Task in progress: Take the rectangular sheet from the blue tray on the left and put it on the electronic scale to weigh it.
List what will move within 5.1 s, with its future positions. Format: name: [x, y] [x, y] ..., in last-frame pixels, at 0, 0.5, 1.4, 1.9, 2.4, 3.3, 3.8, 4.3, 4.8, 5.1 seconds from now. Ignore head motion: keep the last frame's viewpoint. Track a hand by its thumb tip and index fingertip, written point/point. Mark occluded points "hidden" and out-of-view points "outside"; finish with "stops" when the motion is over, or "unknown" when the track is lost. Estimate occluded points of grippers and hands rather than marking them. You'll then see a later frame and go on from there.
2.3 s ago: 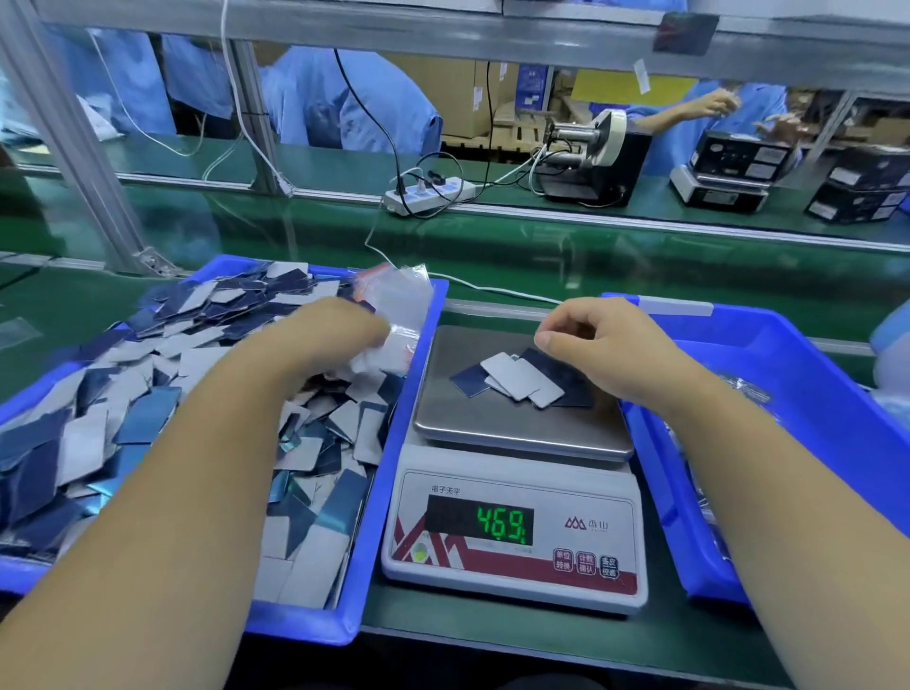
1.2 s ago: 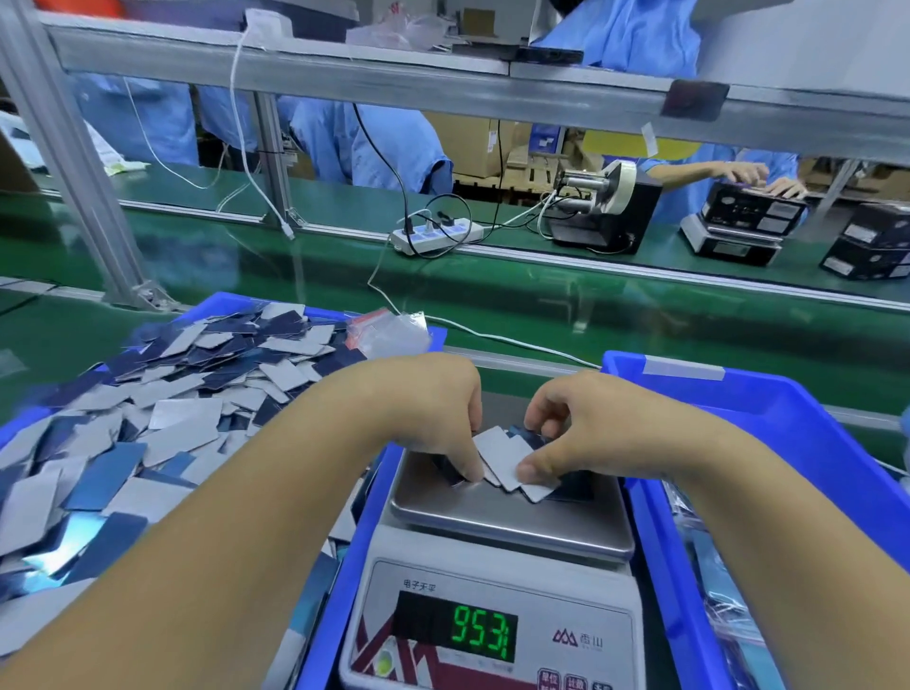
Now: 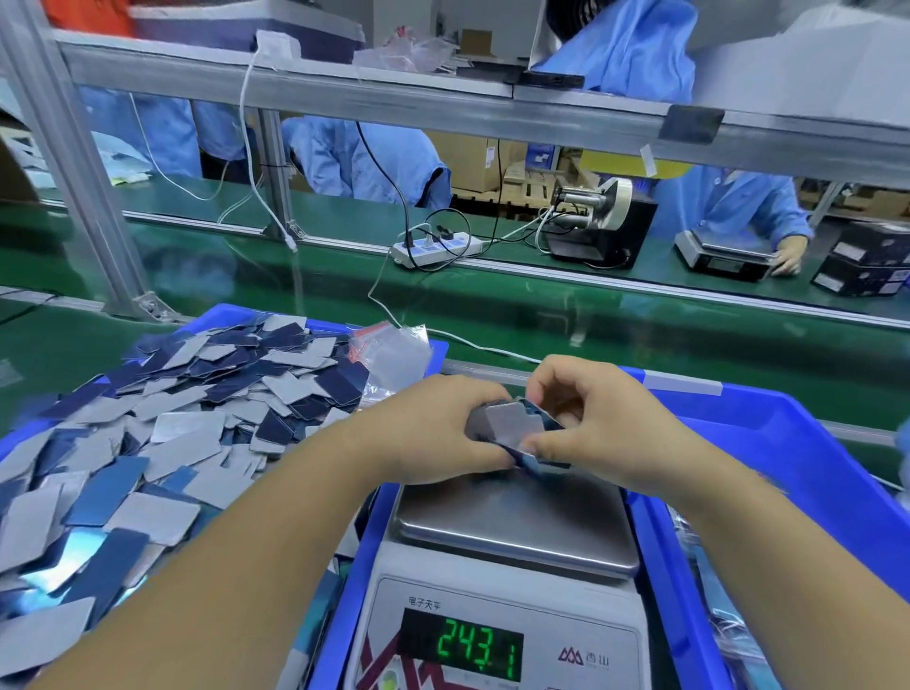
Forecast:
stack of blue and white rectangular sheets: [513, 427] [524, 419] [520, 415] [523, 434] [511, 432] [514, 429] [518, 413] [516, 446] [545, 373] [554, 364]
left hand: [519, 455]/[514, 429] [509, 432]/[494, 438] [518, 432]/[509, 429] [514, 427]/[525, 414] [504, 427]/[519, 412] [485, 427]/[509, 389] [453, 367]/[485, 372] [391, 375]/[412, 378] [544, 347]/[573, 369] [543, 329]/[584, 358]
right hand: [521, 447]/[534, 414] [529, 444]/[521, 425] [519, 424]/[518, 413] [552, 404]/[536, 404] [556, 427]/[535, 401] [517, 439]/[510, 422] [541, 414]/[519, 404] [515, 458]/[499, 442] [530, 389]/[528, 360] [542, 364]/[545, 350]

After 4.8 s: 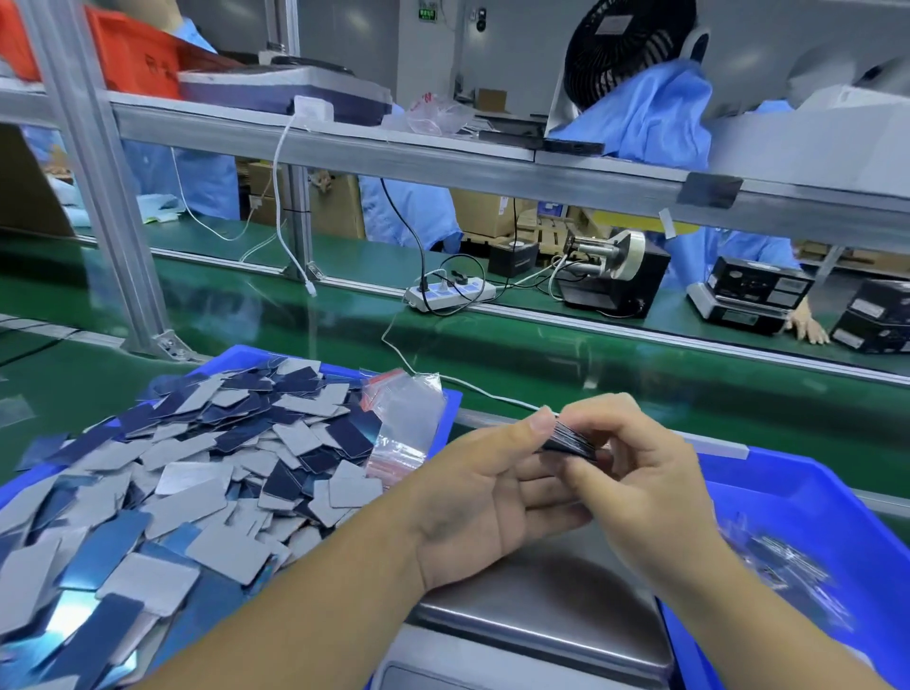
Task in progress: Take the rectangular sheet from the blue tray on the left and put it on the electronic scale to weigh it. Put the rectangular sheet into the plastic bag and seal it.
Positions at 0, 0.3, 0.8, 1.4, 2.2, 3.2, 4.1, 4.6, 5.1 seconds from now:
stack of blue and white rectangular sheets: [569, 441] [579, 434] [546, 485] [538, 465] [538, 479] [524, 489] [536, 440] [558, 414] [556, 423]
small clear zip bag: hidden hidden hidden hidden hidden hidden [502, 376] [495, 398] [454, 389]
left hand: [571, 418]/[598, 438] [571, 401]/[611, 429] [550, 484]/[569, 436] [550, 469]/[548, 406] [536, 491]/[560, 421] [445, 397]/[444, 396] [490, 411]/[473, 403] [553, 458]/[536, 451] [509, 408]/[480, 428]
right hand: [553, 457]/[552, 429] [566, 433]/[570, 419] [540, 504]/[522, 441] [538, 488]/[514, 436] [540, 483]/[524, 451] [535, 499]/[532, 488] [541, 456]/[535, 435] [570, 432]/[556, 410] [560, 434]/[557, 413]

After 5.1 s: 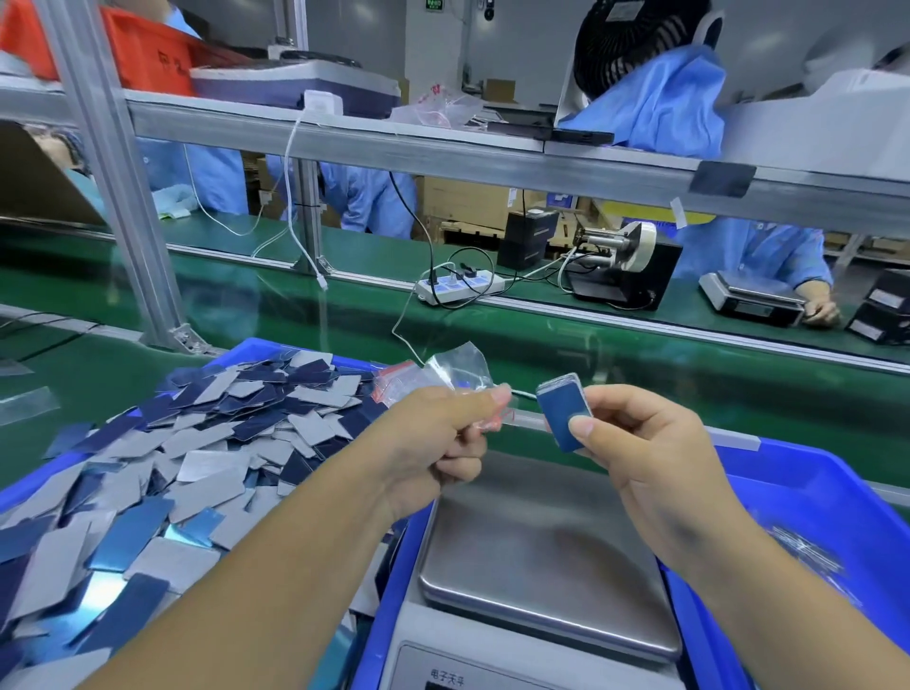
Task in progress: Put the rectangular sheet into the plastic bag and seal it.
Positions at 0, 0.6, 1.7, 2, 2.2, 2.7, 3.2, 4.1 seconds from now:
stack of blue and white rectangular sheets: [564, 413] [556, 421] [546, 432] [543, 435] [549, 430] [540, 406] stops
small clear zip bag: [464, 378] [462, 383] [495, 375] [512, 375] [512, 370] [506, 364] [509, 366] [513, 370]
left hand: [518, 397]/[490, 417] [524, 414]/[494, 429] [526, 402]/[538, 411] [545, 423]/[552, 429] [546, 421]/[550, 432] [538, 406]/[551, 417] [556, 411]/[549, 430] [551, 396]/[557, 390]
right hand: [569, 423]/[566, 402] [561, 439]/[556, 409] [546, 441]/[542, 427] [540, 447]/[553, 410] [542, 445]/[574, 397] [560, 440]/[559, 403] [562, 431]/[561, 418] [563, 433]/[548, 414]

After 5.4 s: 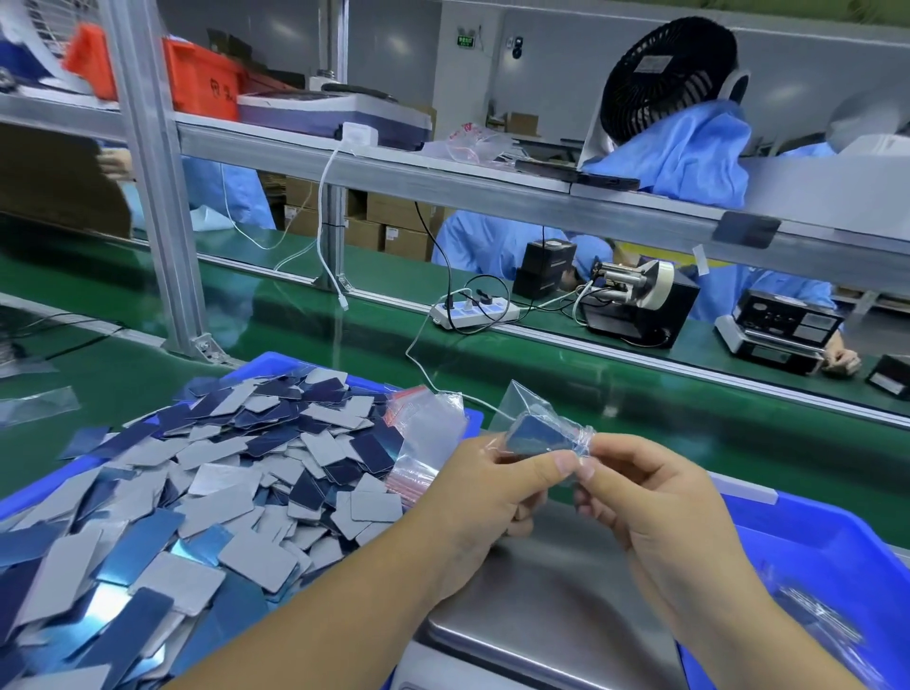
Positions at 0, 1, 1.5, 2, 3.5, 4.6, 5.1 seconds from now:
stack of blue and white rectangular sheets: [540, 441] [566, 522] [557, 514] [565, 516] [565, 524] [569, 561] [558, 560]
small clear zip bag: [537, 428] [565, 511] [558, 502] [565, 504] [567, 512] [561, 553] [550, 549]
left hand: [577, 464]/[575, 469] [585, 493]/[585, 453] [556, 471]/[541, 472] [547, 468]/[541, 470] [552, 479]/[544, 487] [482, 493]/[476, 517] [469, 487]/[468, 514]
right hand: [576, 471]/[574, 446] [583, 477]/[587, 426] [587, 473]/[597, 431] [592, 470]/[601, 442] [587, 488]/[623, 475] [618, 502]/[607, 517] [544, 540]/[569, 503]

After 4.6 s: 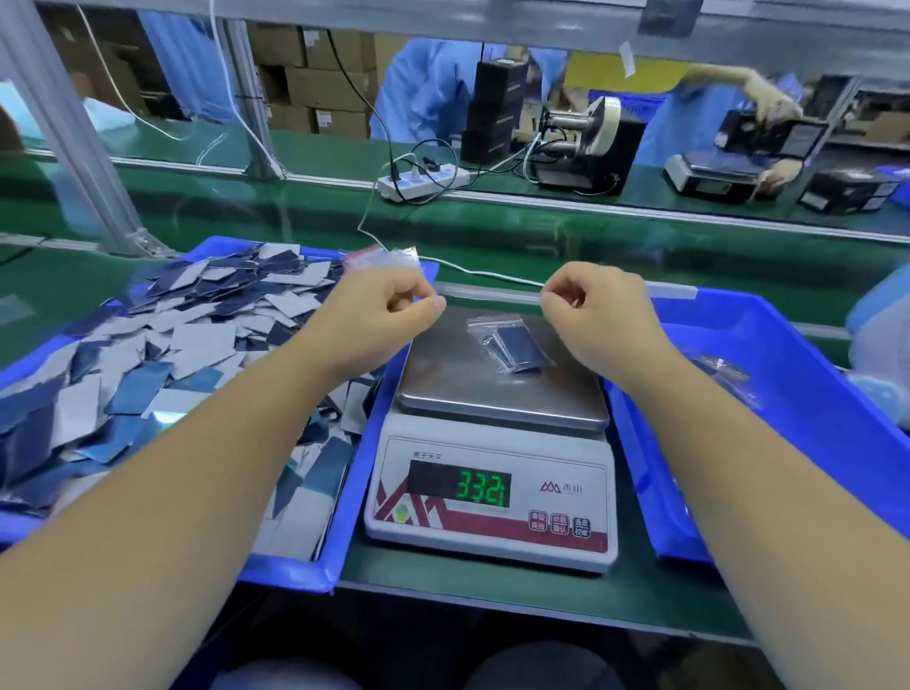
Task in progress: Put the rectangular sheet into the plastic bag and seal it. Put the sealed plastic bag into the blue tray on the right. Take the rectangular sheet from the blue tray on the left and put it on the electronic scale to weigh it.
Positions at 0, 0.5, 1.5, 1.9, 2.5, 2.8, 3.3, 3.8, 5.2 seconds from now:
left hand: [435, 300]/[432, 321] [422, 295]/[425, 319] [366, 351]/[363, 359] [387, 387]/[339, 370] [372, 382]/[348, 370] [356, 383]/[335, 385] [393, 367]/[354, 386] [371, 381]/[349, 375] [363, 384]/[365, 372]
right hand: [553, 293]/[544, 306] [490, 323]/[513, 304] [614, 328]/[615, 339] [600, 332]/[604, 339] [596, 328]/[599, 338] [593, 326]/[596, 338] [589, 327]/[591, 338] stops

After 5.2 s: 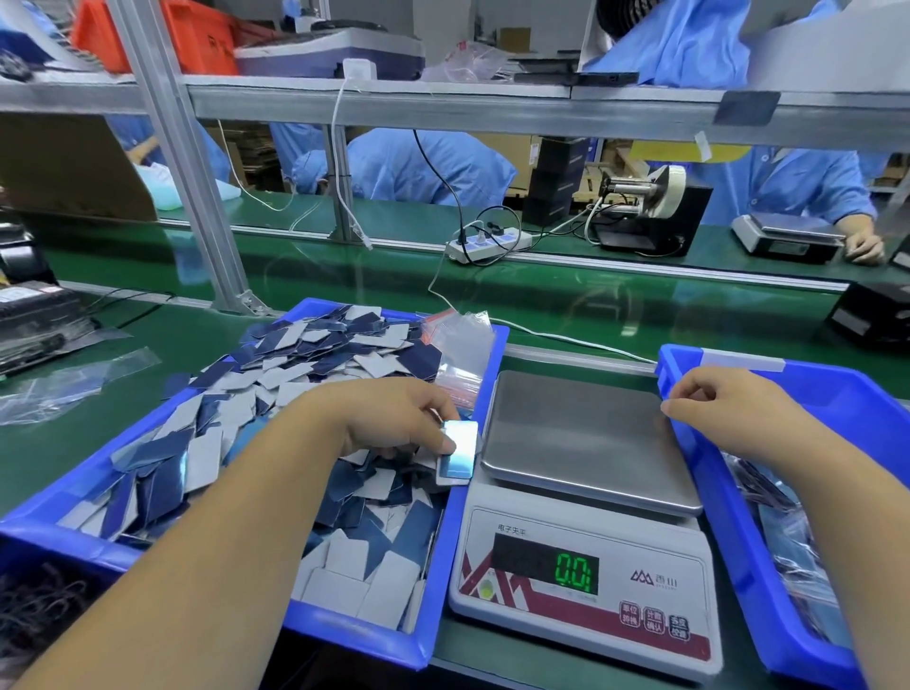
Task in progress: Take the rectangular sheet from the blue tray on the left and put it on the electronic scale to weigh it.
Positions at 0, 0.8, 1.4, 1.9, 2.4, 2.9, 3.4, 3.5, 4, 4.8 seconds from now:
small bunch of white and blue rectangular sheets: [455, 450] [583, 427] [583, 427] [583, 427] [583, 427] [583, 427] [589, 422] [589, 423] [586, 422] [584, 433]
single blue rectangular sheet: hidden hidden [408, 541] [588, 410] [587, 430] stops
left hand: [445, 449]/[446, 437] [499, 392]/[503, 391] [417, 528]/[409, 512] [586, 392]/[576, 389] [526, 362]/[527, 371] [540, 371]/[532, 384] [604, 410]/[559, 398] [597, 410]/[559, 403] [608, 427]/[559, 411] [538, 388]/[540, 390]
right hand: [664, 401]/[669, 413] [666, 401]/[673, 413] [662, 401]/[670, 415] [664, 402]/[670, 412] [663, 391]/[661, 403] [601, 378]/[592, 373] [596, 396]/[582, 376] [598, 395]/[582, 372] [595, 403]/[604, 393] [594, 399]/[617, 409]

